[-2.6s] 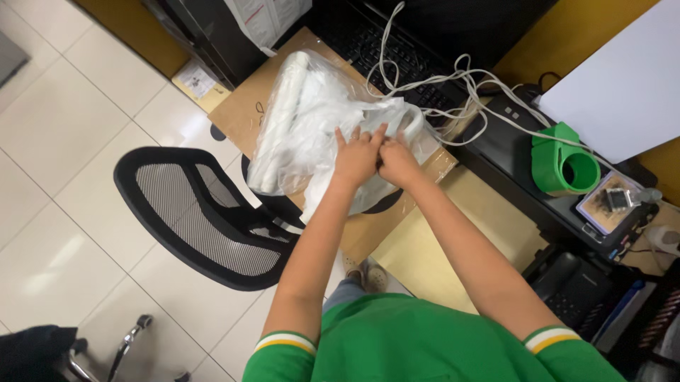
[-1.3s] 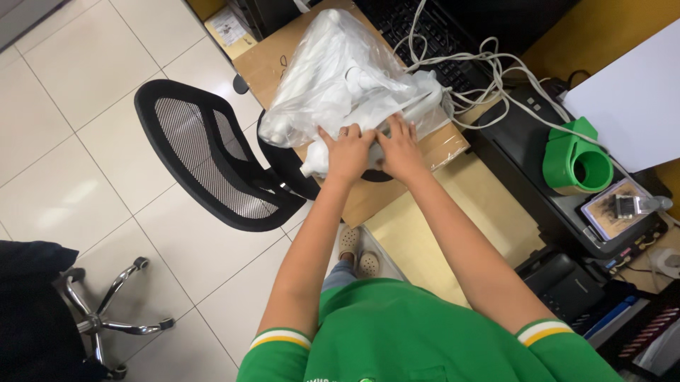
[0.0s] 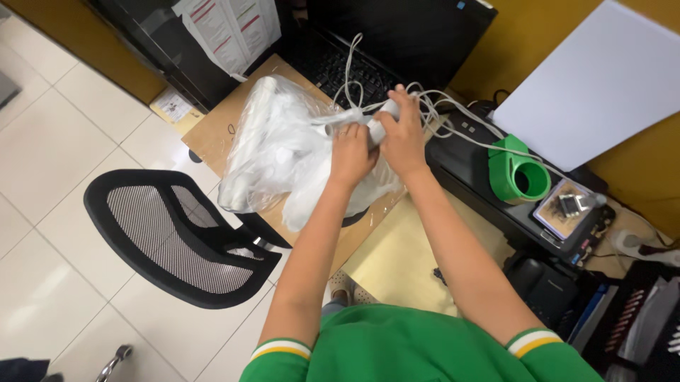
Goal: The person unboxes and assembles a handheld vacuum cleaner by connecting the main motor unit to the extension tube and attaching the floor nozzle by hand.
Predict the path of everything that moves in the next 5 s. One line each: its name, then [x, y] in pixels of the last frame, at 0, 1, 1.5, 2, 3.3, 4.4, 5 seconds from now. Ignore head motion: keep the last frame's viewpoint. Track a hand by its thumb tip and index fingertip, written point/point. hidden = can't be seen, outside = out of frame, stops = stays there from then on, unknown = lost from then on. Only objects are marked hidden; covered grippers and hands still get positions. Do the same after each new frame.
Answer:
white vacuum motor unit: [370, 136] [378, 121] [383, 115] [425, 109] [415, 154] [361, 158] [336, 173]
left hand: [377, 146]/[366, 130] [375, 143]/[347, 114] [378, 180]/[347, 143] [391, 186]/[358, 128] [360, 215]/[346, 191] [311, 194]/[311, 181] [296, 219]/[292, 193]
right hand: [384, 125]/[378, 117] [363, 138]/[370, 121] [391, 124]/[421, 92] [397, 135]/[411, 117] [388, 163]/[403, 151] [335, 183]/[338, 172] [325, 190]/[340, 182]

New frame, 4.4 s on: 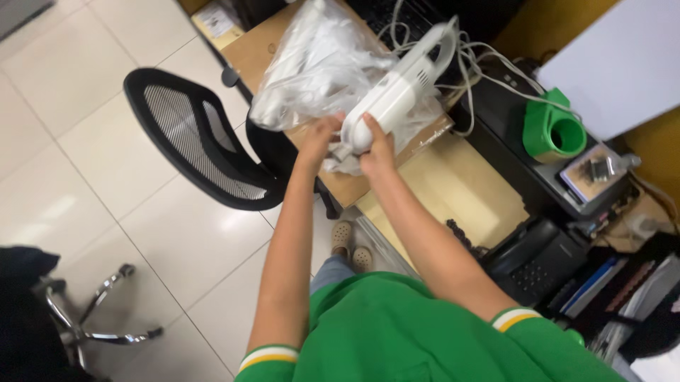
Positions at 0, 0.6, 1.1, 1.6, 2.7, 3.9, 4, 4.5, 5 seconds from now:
white vacuum motor unit: [398, 92] [370, 113] [385, 118] stops
white extension tube: [288, 62] [288, 62] [288, 62] [288, 62] [288, 62] [309, 45] [307, 42] [303, 38] [263, 22]
large clear plastic bag: [317, 64] [317, 64] [316, 48] [314, 47] [332, 46] [329, 52] [333, 54] [333, 56] [297, 66]
left hand: [341, 125]/[342, 115] [319, 155]/[318, 129] [303, 96]/[295, 93] [282, 96]/[283, 92] [276, 103]/[279, 96] [291, 110]/[285, 88] [293, 111]/[284, 94] [290, 120]/[293, 118] [314, 94]/[302, 68]
right hand: [368, 116]/[370, 110] [352, 130]/[369, 125] [304, 126]/[303, 122] [296, 81]/[302, 56] [324, 87]/[317, 71] [318, 105]/[314, 84] [321, 97]/[316, 78] [331, 87]/[325, 66] [294, 32]/[308, 3]

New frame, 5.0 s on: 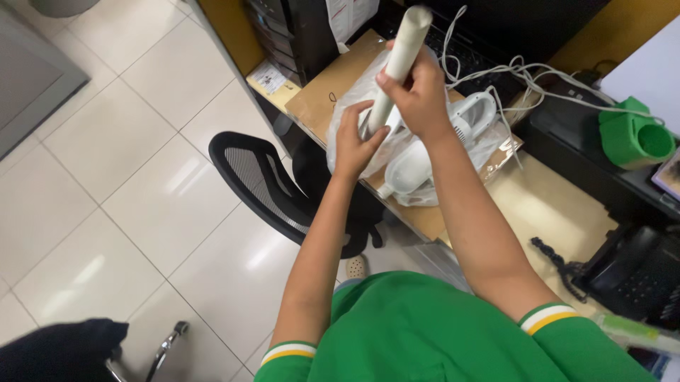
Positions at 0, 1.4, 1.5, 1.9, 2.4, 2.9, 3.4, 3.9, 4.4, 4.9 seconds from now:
white vacuum motor unit: [436, 146] [426, 120] [426, 121] [421, 119] [423, 122] [448, 123] [448, 123] [435, 129] stops
white extension tube: [394, 74] [379, 216] [374, 235] [353, 240] [363, 232] [358, 234] [371, 252] [373, 249] [361, 251] [358, 251]
large clear plastic bag: [372, 106] [397, 105] stops
left hand: [386, 129]/[371, 107] [377, 192]/[360, 193] [375, 199]/[363, 198] [367, 211]/[362, 205] [361, 199]/[349, 195] [320, 222]/[303, 234] [359, 241]/[356, 234] [380, 210]/[372, 202] [372, 219]/[365, 212] [369, 221]/[365, 217]
right hand: [379, 76]/[391, 49] [383, 170]/[371, 163] [388, 174]/[375, 168] [388, 173]/[378, 173] [385, 182]/[369, 170] [369, 231]/[358, 217] [379, 226]/[367, 221] [397, 192]/[377, 171] [393, 189]/[384, 178] [399, 191]/[387, 184]

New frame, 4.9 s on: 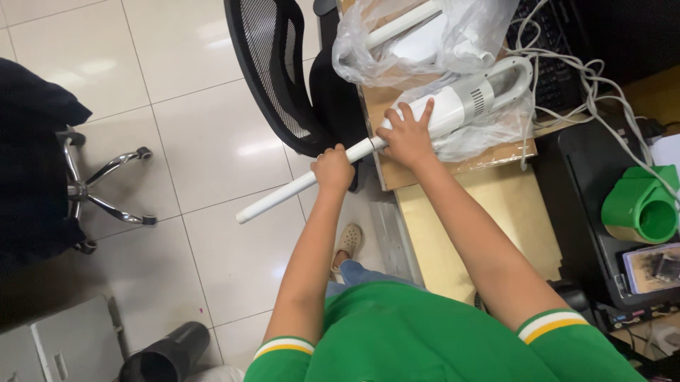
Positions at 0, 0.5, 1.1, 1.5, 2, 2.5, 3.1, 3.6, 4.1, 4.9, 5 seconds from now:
white extension tube: [308, 180] [312, 185] [307, 183] [310, 189] [307, 167] [329, 181] stops
white extension tube: [404, 24] [404, 24] [404, 24] [404, 24] [404, 24] [404, 24] [420, 7] outside [221, 116] [201, 233] [208, 247]
large clear plastic bag: [425, 40] [425, 40] [425, 40] [425, 40] [425, 40] [428, 10] [435, 29] [448, 99] stops
left hand: [343, 164]/[341, 157] [352, 165]/[351, 160] [369, 155]/[365, 146] [371, 156]/[366, 148] [385, 136]/[370, 119] [376, 55]/[375, 49] [381, 66]/[372, 51] [373, 35]/[345, 6] [291, 99]/[278, 78] [265, 214]/[252, 195] [287, 215]/[281, 196]
right hand: [387, 151]/[381, 137] [386, 153]/[380, 140] [413, 145]/[398, 106] [415, 134]/[395, 109] [398, 133]/[393, 97] [409, 37]/[405, 1] [403, 52]/[392, 38] [373, 29]/outside [249, 103]/[248, 64] [293, 217]/[283, 195] [298, 224]/[288, 202]

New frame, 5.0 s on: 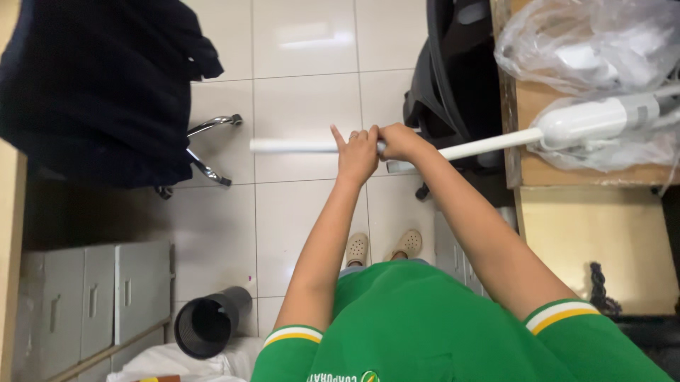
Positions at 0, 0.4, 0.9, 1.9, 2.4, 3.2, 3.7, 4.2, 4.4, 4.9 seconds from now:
white vacuum motor unit: [612, 117] [612, 117] [612, 117] [622, 92] [591, 95] [603, 92] [613, 86] [606, 104] stops
white extension tube: [464, 151] [466, 142] [465, 132] [483, 116] [438, 134] [438, 130] [487, 157] stops
white extension tube: [317, 145] [319, 171] [322, 173] [320, 146] [297, 166] [303, 160] [320, 182] stops
white floor nozzle: [600, 55] [600, 55] [600, 55] [600, 55] [600, 55] [600, 55] [600, 55] [576, 9] [580, 6] outside
large clear plastic bag: [586, 45] [586, 45] [586, 45] [586, 45] [586, 45] [586, 45] [586, 45] [549, 10] [545, 13] outside
left hand: [375, 149]/[376, 127] [358, 162]/[362, 151] [362, 160]/[362, 153] [390, 140]/[396, 128] [476, 131]/[484, 115] [515, 131]/[518, 95] [543, 94]/[538, 78] [551, 65]/[566, 55] [560, 62]/[572, 52] [613, 26]/outside
right hand: [383, 160]/[376, 138] [407, 165]/[398, 153] [400, 148]/[397, 145] [428, 134]/[431, 113] [522, 113]/[528, 95] [520, 123]/[523, 98] [569, 68]/[578, 47] [569, 78]/[573, 74] [569, 68]/[575, 65] [632, 1]/[653, 1]

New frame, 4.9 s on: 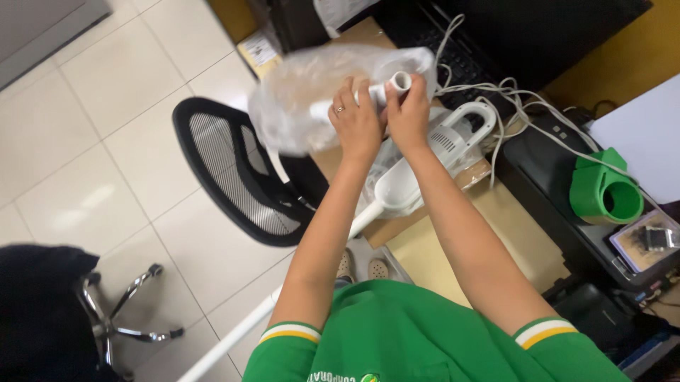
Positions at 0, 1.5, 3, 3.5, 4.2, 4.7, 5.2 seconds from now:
white extension tube: [226, 344] [226, 344] [271, 339] [275, 346] [273, 359] [271, 350] [276, 333]
white floor nozzle: [359, 98] outside outside outside outside outside outside
large clear plastic bag: [324, 98] [385, 139] stops
left hand: [386, 110]/[365, 84] [197, 350]/[228, 326] outside outside outside outside [200, 368]/[204, 364]
right hand: [387, 86]/[403, 78] [220, 347]/[214, 325] [233, 377]/[229, 370] outside/[227, 377] outside outside [233, 377]/[217, 365]

